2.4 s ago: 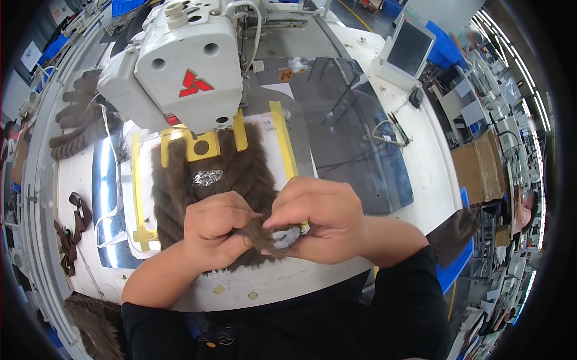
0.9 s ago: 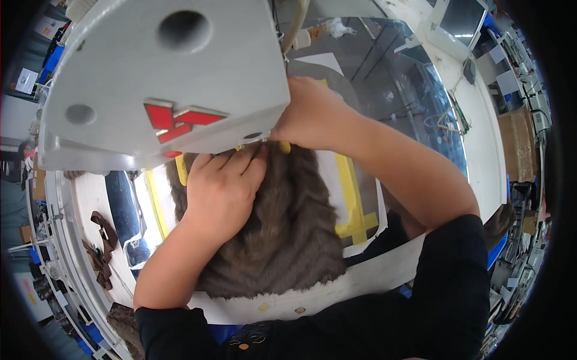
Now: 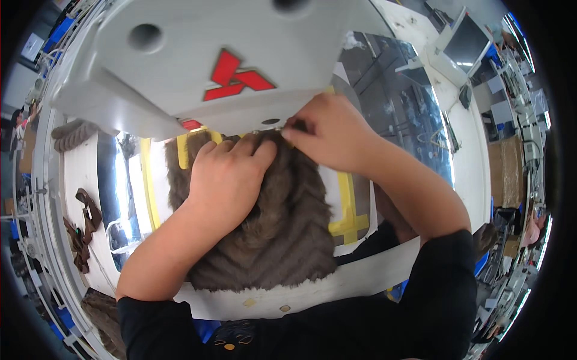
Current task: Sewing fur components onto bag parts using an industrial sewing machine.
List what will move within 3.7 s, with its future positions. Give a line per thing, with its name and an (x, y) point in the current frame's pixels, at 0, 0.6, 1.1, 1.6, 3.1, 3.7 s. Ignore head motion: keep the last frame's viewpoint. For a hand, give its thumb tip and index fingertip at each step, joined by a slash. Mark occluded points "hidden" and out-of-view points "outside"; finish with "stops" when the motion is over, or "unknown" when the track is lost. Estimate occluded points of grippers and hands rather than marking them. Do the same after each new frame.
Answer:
brown fur handle strip: (261, 211) (266, 214) (267, 216) (269, 224) (280, 206) (268, 201)
left hand: (252, 163)/(259, 154) (257, 165)/(263, 151) (258, 166)/(263, 157) (261, 173)/(267, 157) (259, 172)/(267, 141) (244, 171)/(253, 150)
right hand: (297, 134)/(287, 127) (300, 152)/(296, 151) (302, 148)/(297, 150) (307, 145)/(289, 139) (309, 110)/(298, 101) (312, 134)/(292, 128)

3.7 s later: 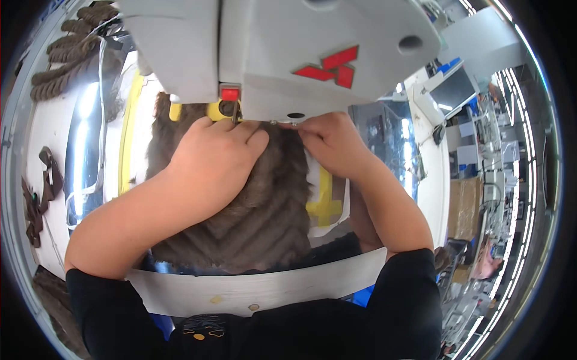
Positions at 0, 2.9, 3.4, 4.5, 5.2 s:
brown chevron fur bag panel: (243, 202) hidden (259, 165) (458, 270) (413, 259)
brown fur handle strip: (252, 193) hidden hidden (455, 257) (433, 261)

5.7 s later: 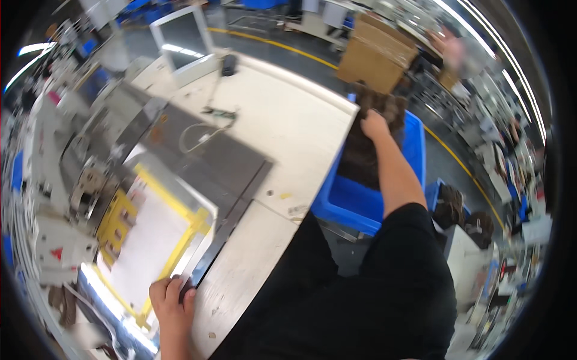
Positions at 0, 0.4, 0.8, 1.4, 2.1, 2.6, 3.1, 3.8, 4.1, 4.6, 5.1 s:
bunch of brown fur strips: hidden (55, 299) (55, 299) (55, 299) (62, 288) (83, 323) (98, 342) stops
left hand: (192, 292)/(180, 282) (190, 301)/(178, 298) outside (66, 320)/(61, 315) (56, 268)/(56, 262) (80, 300)/(78, 298) unknown
right hand: (365, 119)/(369, 117) (347, 90)/(351, 79) (246, 155)/(241, 147) (248, 159)/(244, 153) (266, 160)/(261, 150) (255, 157)/(251, 147) (243, 150)/(241, 142) (245, 143)/(244, 133) (246, 147)/(245, 138) (249, 158)/(245, 150) (242, 169)/(237, 160)

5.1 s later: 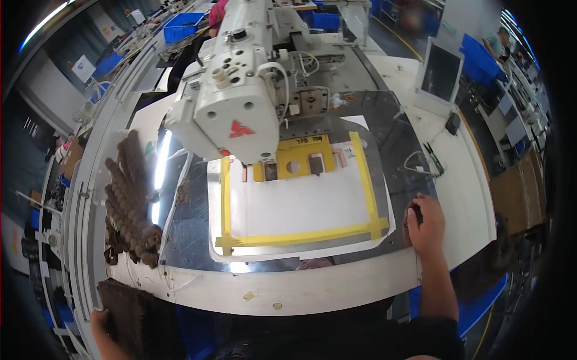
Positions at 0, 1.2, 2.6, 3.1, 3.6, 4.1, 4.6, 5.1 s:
brown chevron fur bag panel with black straps: (131, 317) (178, 187) (344, 241) (313, 266) (314, 271) (320, 246) (318, 241) (322, 249)
left hand: (105, 311)/(100, 312) (126, 222)/(113, 222) (214, 263)/(203, 246) (264, 226)/(277, 199) (253, 193)/(249, 185) (249, 163)/(247, 154) (245, 178)/(234, 168) (265, 222)/(259, 204)
right hand: (415, 212)/(418, 203) (381, 231)/(388, 203) (409, 257)/(408, 233) (326, 213)/(322, 208) (344, 177)/(349, 182) (339, 145)/(351, 151) (355, 128)/(361, 134) (354, 198)/(357, 185)

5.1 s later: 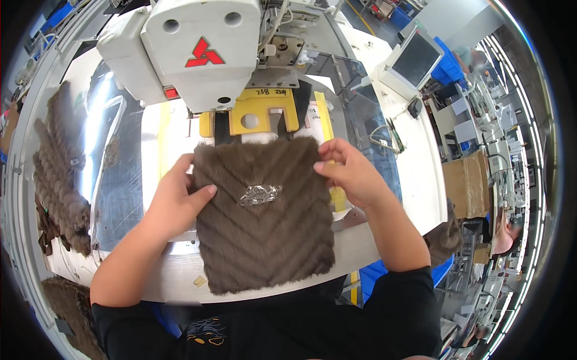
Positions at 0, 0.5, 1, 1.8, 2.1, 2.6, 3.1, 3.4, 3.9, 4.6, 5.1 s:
brown chevron fur bag panel with black straps: (263, 216) (272, 220) (257, 211) (254, 185) (252, 186) (258, 185) (257, 196) (262, 186) (255, 187) (257, 186) (253, 183)
left hand: (213, 188)/(204, 165) (222, 193)/(210, 152) (200, 178)/(195, 154) (199, 149)/(193, 137) (196, 162)/(195, 131) (190, 153)/(193, 144) (182, 151)/(187, 137) (190, 149)/(194, 125) (199, 151)/(194, 133) (97, 114)/(87, 124) (96, 122)/(107, 122)
right hand: (318, 163)/(320, 149) (328, 183)/(332, 174) (310, 168)/(311, 155) (311, 137)/(311, 104) (312, 143)/(308, 120) (303, 141)/(303, 125) (298, 147)/(294, 124) (310, 139)/(300, 120) (315, 138)/(309, 120) (311, 134)/(305, 113) (298, 141)/(302, 116)

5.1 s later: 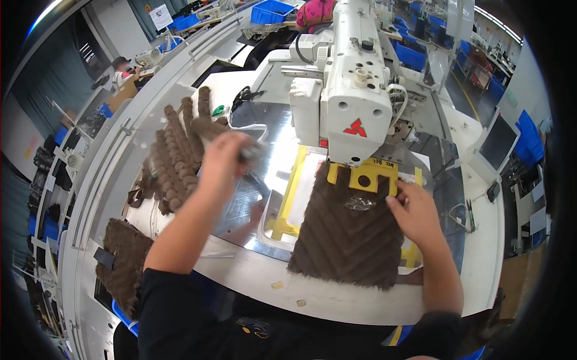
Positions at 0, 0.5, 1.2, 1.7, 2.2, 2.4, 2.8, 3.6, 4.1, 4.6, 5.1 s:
brown fur handle strip: (221, 137) (343, 205) (363, 215) (369, 232) (369, 228) (348, 218) (345, 255) (326, 250) (328, 243) (324, 238) (323, 236)
left hand: (245, 137)/(252, 140) (362, 274)/(365, 257) (343, 238)/(341, 202) (344, 254)/(351, 216) (351, 231)/(352, 209) (336, 201)/(336, 183) (346, 215)/(345, 213) (342, 190)/(346, 183) (319, 200)/(339, 189) (326, 195)/(333, 188) (324, 190)/(332, 184)
right hand: (392, 201)/(399, 182) (372, 241)/(362, 206) (401, 234)/(401, 200) (369, 250)/(377, 239) (362, 247)/(375, 235) (349, 253)/(367, 245) (354, 229)/(366, 191) (350, 172)/(356, 178) (345, 176)/(354, 161) (347, 172)/(355, 167) (350, 171)/(358, 170)

